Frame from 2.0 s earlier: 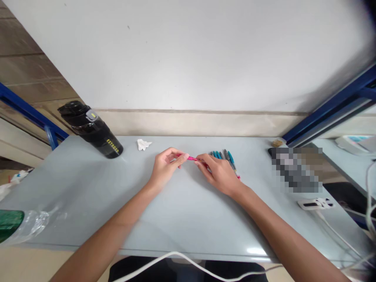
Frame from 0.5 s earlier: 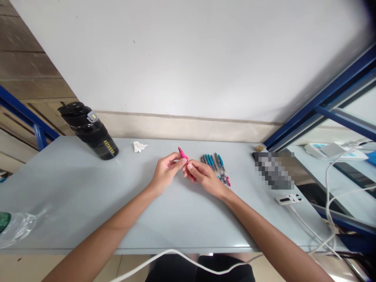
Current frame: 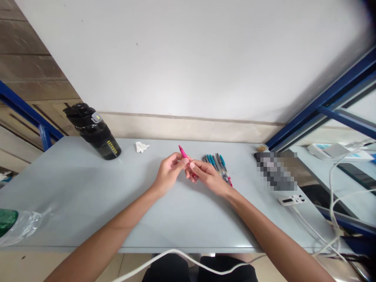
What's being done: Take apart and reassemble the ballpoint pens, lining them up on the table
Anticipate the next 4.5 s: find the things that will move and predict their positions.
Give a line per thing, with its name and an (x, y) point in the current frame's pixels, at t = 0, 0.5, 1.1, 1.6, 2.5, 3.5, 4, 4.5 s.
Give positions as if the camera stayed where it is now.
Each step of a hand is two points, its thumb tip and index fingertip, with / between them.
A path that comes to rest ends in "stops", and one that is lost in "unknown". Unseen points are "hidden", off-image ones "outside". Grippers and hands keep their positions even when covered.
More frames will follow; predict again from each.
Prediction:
pink ballpoint pen: (187, 161) (183, 158) (182, 158) (184, 159) (193, 169) (191, 167) stops
left hand: (189, 158)/(190, 161) (185, 163)/(182, 160) (185, 162)/(181, 160) (185, 163)/(185, 162) (192, 171)/(195, 172) (191, 169)/(194, 167) stops
right hand: (191, 164)/(186, 175) (240, 176)/(247, 174) (247, 178)/(258, 185) (249, 179)/(258, 184) (198, 168)/(197, 173) (199, 168)/(194, 167) stops

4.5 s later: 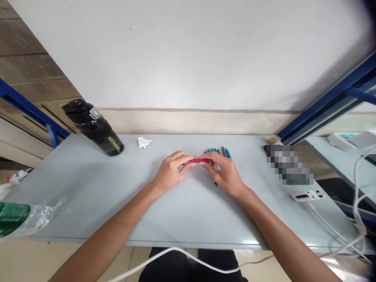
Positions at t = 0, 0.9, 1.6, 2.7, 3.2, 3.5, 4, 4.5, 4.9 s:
pink ballpoint pen: (196, 161) (177, 146) (152, 149) (179, 168) (165, 162) (156, 158) (155, 157) (174, 159) (181, 163)
gray ballpoint pen: hidden hidden (210, 168) (210, 154) (208, 154) (206, 155) (204, 156) (205, 155) (198, 158)
left hand: (194, 164)/(198, 160) (169, 138)/(169, 143) (142, 133)/(148, 151) (187, 181)/(183, 180) (167, 151)/(168, 168) (145, 137)/(145, 149) (141, 142)/(140, 150) (187, 176)/(180, 174) (193, 169)/(200, 169)
right hand: (202, 162)/(198, 161) (203, 158)/(202, 158) (208, 154)/(210, 159) (210, 153)/(211, 160) (209, 155)/(210, 160) (207, 156)/(209, 162) (205, 158)/(207, 162) (208, 157)/(206, 154) (197, 172)/(193, 175)

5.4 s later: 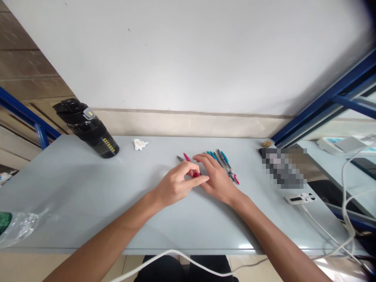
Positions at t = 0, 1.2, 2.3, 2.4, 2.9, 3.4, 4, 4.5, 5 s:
pink ballpoint pen: (192, 166) (234, 157) hidden hidden hidden hidden hidden hidden (155, 162)
gray ballpoint pen: (187, 164) (193, 176) (169, 141) (175, 143) (183, 145) (173, 151) (175, 149) (175, 153) (182, 148)
left hand: (196, 179)/(210, 179) (195, 177)/(196, 176) (169, 153)/(178, 148) (174, 156)/(183, 153) (170, 144)/(173, 138) (169, 142)/(166, 146) (169, 143)/(169, 145) (173, 145)/(167, 152) (182, 151)/(180, 148)
right hand: (198, 174)/(191, 162) (254, 139)/(251, 154) (173, 158)/(167, 154) (178, 149)/(174, 155) (185, 143)/(190, 158) (177, 150)/(184, 165) (180, 150)/(180, 158) (179, 156)/(178, 158) (183, 146)/(181, 152)

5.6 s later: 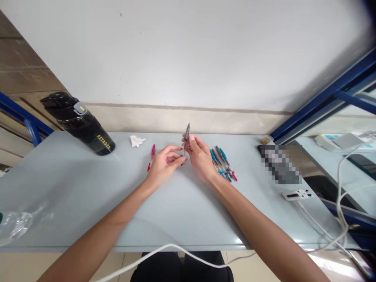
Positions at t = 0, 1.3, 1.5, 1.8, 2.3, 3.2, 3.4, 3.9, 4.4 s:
gray ballpoint pen: (186, 143) (197, 145) (196, 145) (196, 144) (197, 145) (189, 145) stops
left hand: (187, 158)/(183, 151) (193, 166)/(192, 165) (192, 165)/(192, 165) (193, 165)/(192, 165) (193, 165)/(192, 165) (188, 158)/(187, 157) (188, 158)/(187, 156) (187, 157)/(186, 155) (189, 158)/(186, 159)
right hand: (190, 136)/(184, 140) (206, 126)/(203, 125) (208, 125)/(206, 125) (211, 124)/(209, 126) (209, 125)/(208, 125) (194, 133)/(192, 135) (191, 134)/(191, 137) (192, 134)/(187, 135) (191, 136)/(187, 136)

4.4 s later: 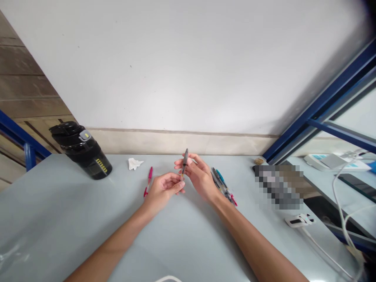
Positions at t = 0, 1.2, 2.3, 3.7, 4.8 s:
gray ballpoint pen: (184, 168) (179, 170) (170, 169) (204, 172) (148, 192)
left hand: (187, 182)/(184, 182) (187, 183)/(186, 182) (176, 172)/(179, 173) (152, 157)/(150, 159) (156, 167)/(158, 162)
right hand: (188, 160)/(185, 160) (187, 161)/(181, 159) (179, 167)/(177, 162) (213, 150)/(214, 160) (150, 207)/(150, 192)

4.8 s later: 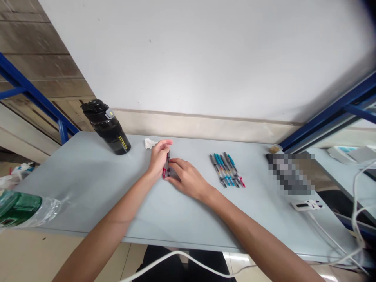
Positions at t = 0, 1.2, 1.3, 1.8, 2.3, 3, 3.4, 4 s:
gray ballpoint pen: (217, 171) (217, 171) (217, 171) (209, 150) (187, 151) (194, 154) (193, 153) (201, 161)
left hand: (171, 147)/(173, 143) (171, 146)/(173, 144) (172, 147)/(174, 145) (171, 146)/(173, 144) (180, 144)/(184, 137) (190, 151)/(189, 144) (191, 151)/(190, 150) (198, 160)/(199, 159)
right hand: (166, 180)/(166, 168) (194, 167)/(195, 165) (210, 168)/(215, 167) (213, 154)/(214, 156) (192, 159)/(190, 161) (195, 157)/(190, 167) (198, 153)/(195, 156) (201, 154)/(202, 154)

